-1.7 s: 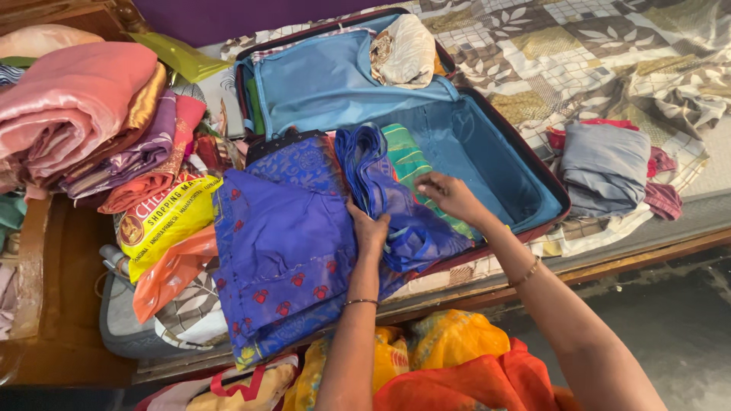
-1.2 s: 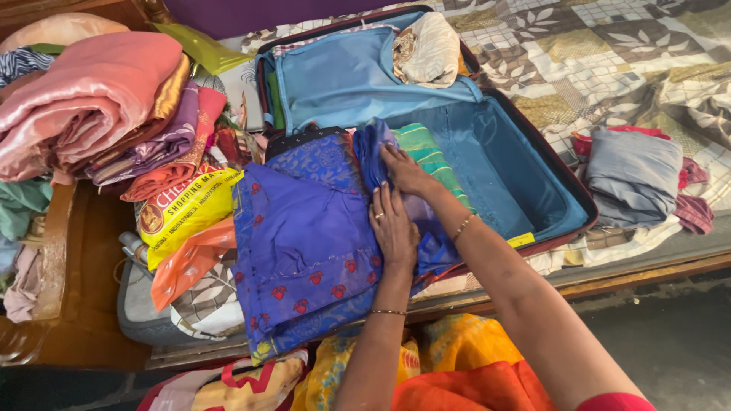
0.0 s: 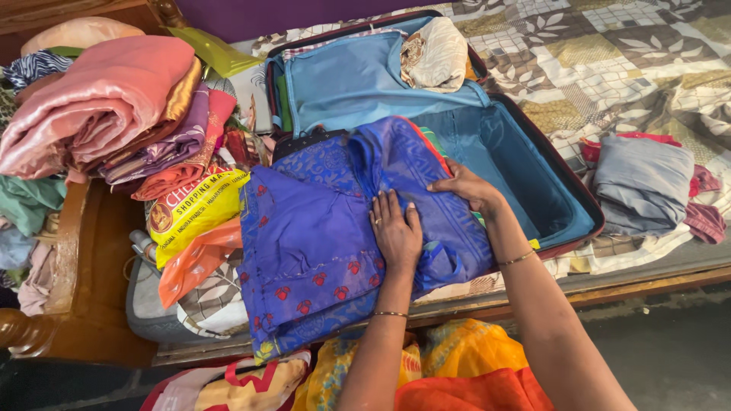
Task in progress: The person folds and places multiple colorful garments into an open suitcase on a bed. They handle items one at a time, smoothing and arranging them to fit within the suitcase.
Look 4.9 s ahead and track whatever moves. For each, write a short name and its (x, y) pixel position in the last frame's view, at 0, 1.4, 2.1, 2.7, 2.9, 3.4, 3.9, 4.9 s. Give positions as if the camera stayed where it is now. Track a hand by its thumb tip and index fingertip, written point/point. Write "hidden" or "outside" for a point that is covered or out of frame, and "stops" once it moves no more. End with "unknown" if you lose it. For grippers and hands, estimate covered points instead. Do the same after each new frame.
blue and red patterned saree: (365, 228) (356, 233) (353, 228) (346, 231) (334, 226) (302, 234) (297, 242) (302, 242)
left hand: (410, 206)/(390, 191) (375, 218)/(353, 189) (424, 311)/(413, 290) (379, 285)/(352, 248) (377, 291)/(362, 250) (380, 302)/(356, 262) (392, 325)/(388, 304) (267, 248)/(236, 238)
right hand: (429, 188)/(430, 165) (429, 196)/(420, 173) (435, 165)/(428, 148) (408, 180)/(395, 140) (389, 180)/(370, 142) (299, 217)/(276, 176) (229, 253)/(232, 227) (303, 218)/(295, 194)

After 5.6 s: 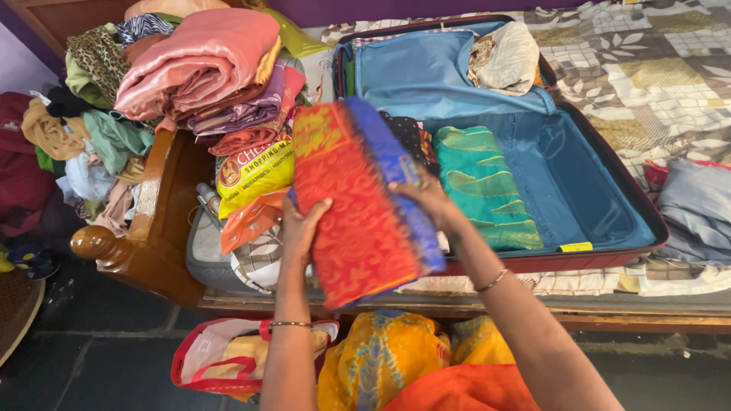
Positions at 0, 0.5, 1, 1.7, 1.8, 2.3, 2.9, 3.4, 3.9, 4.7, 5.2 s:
blue and red patterned saree: (363, 203) (420, 219) (416, 217) (411, 219) (411, 221) (407, 219) (407, 218) (407, 220) (412, 219) (415, 217) (464, 162)
left hand: (328, 203)/(304, 188) (390, 234)/(356, 217) (386, 205)/(361, 205) (350, 212)/(344, 213) (348, 224)/(342, 222) (350, 201)/(354, 197) (315, 193)/(334, 192) (376, 220)/(347, 216) (378, 224)/(340, 216) (391, 228)/(337, 198) (446, 170)/(436, 128)
right hand: (393, 189)/(402, 166) (449, 215)/(465, 190) (446, 238)/(459, 201) (427, 266)/(432, 224) (429, 264)/(434, 222) (428, 260)/(435, 219) (387, 261)/(380, 211) (390, 257)/(382, 228) (469, 238)/(469, 210) (467, 233)/(464, 206) (493, 181)/(505, 138)

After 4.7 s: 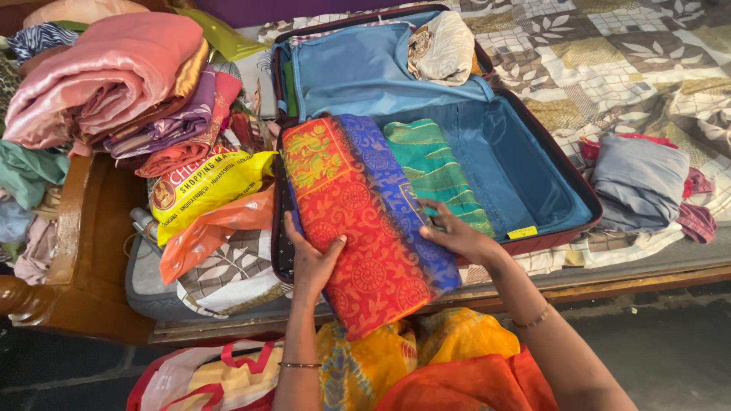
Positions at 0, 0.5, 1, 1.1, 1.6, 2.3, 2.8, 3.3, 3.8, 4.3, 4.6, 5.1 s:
blue and red patterned saree: (368, 220) (412, 160) (436, 182) (435, 181) (434, 178) (431, 179) (434, 181) (439, 181) (435, 175) (434, 176) (435, 177) (433, 187)
left hand: (343, 234)/(285, 208) (394, 169)/(378, 128) (414, 190)/(402, 167) (416, 189)/(400, 165) (427, 231)/(411, 221) (452, 237)/(445, 208) (447, 244)/(442, 222) (451, 233)/(448, 219) (450, 230)/(449, 215) (426, 211)/(418, 208) (395, 220)/(374, 192) (433, 265)/(410, 259)
right hand: (421, 232)/(418, 203) (444, 175)/(452, 130) (456, 191)/(471, 161) (452, 191)/(471, 159) (448, 208)/(469, 163) (402, 151)/(404, 122) (388, 155)/(388, 140) (396, 158)/(393, 142) (409, 181)/(408, 164) (411, 209)/(409, 179) (401, 224)/(401, 188) (410, 241)/(406, 214)

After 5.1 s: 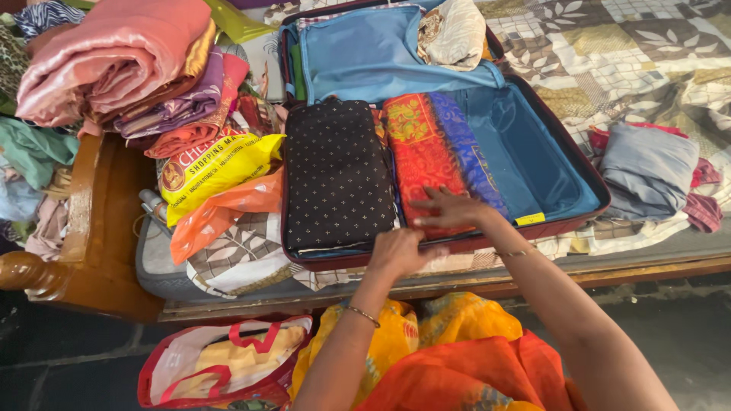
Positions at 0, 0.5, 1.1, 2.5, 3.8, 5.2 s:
maroon suitcase with blue lining: (432, 142) (426, 146) (428, 150) (416, 169) stops
pale yellow saree with red border: (240, 358) (240, 358) (240, 358) (240, 358) (240, 358) (245, 336)
left hand: (440, 252)/(416, 247) (406, 275)/(409, 272) (410, 282)/(406, 277) (378, 222)/(342, 189) (229, 320)/(226, 323) (263, 344)/(263, 354)
right hand: (416, 228)/(411, 201) (450, 273)/(442, 265) (435, 284)/(438, 269) (352, 187)/(338, 165) (361, 172)/(350, 155) unknown

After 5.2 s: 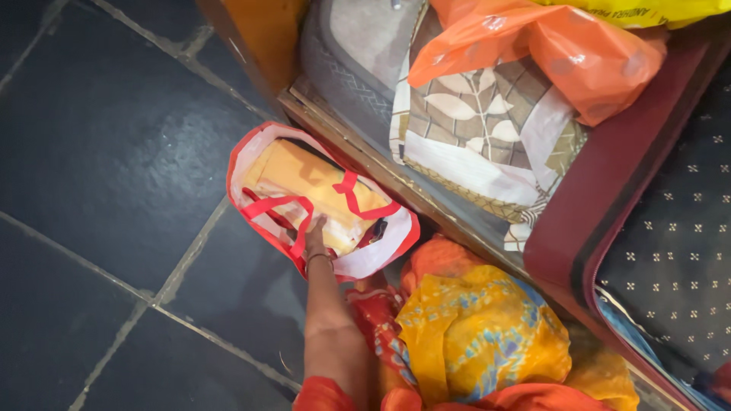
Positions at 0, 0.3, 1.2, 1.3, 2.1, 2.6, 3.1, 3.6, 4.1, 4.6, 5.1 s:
pale yellow saree with red border: (311, 192) (312, 189) (317, 190) (314, 190) (329, 220) outside outside outside outside outside outside
left hand: (321, 215)/(311, 218) (339, 200)/(327, 207) (335, 193)/(315, 215) (333, 198)/(308, 211) (322, 211)/(293, 188) (378, 338)/(330, 245) outside (711, 189)/(677, 167) (719, 176)/outside (729, 187)/outside (665, 207)/(674, 189)

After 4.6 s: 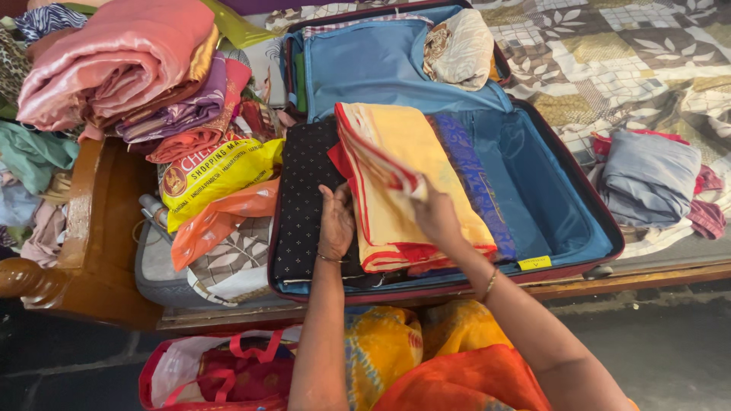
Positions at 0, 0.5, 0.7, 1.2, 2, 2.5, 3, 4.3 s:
pale yellow saree with red border: (408, 185) (464, 170) (462, 184) (461, 187) (461, 194) (457, 191) (457, 191) (445, 192)
red cloth piece: (340, 160) (340, 160) (340, 160) (340, 160) (424, 172) (437, 157) (451, 152) (525, 120)
left hand: (319, 189)/(355, 182) (356, 200)/(352, 190) (356, 200)/(356, 191) (366, 203)/(354, 191) (368, 211)/(356, 193) (354, 197)/(347, 189) (414, 146)/(393, 134) (396, 155)/(383, 133)
right hand: (409, 197)/(410, 172) (573, 155)/(584, 140) (588, 179)/(618, 174) (432, 200)/(434, 155) (466, 157)/(463, 155) (460, 173)/(463, 150) (460, 178)/(457, 161) (554, 142)/(557, 133)

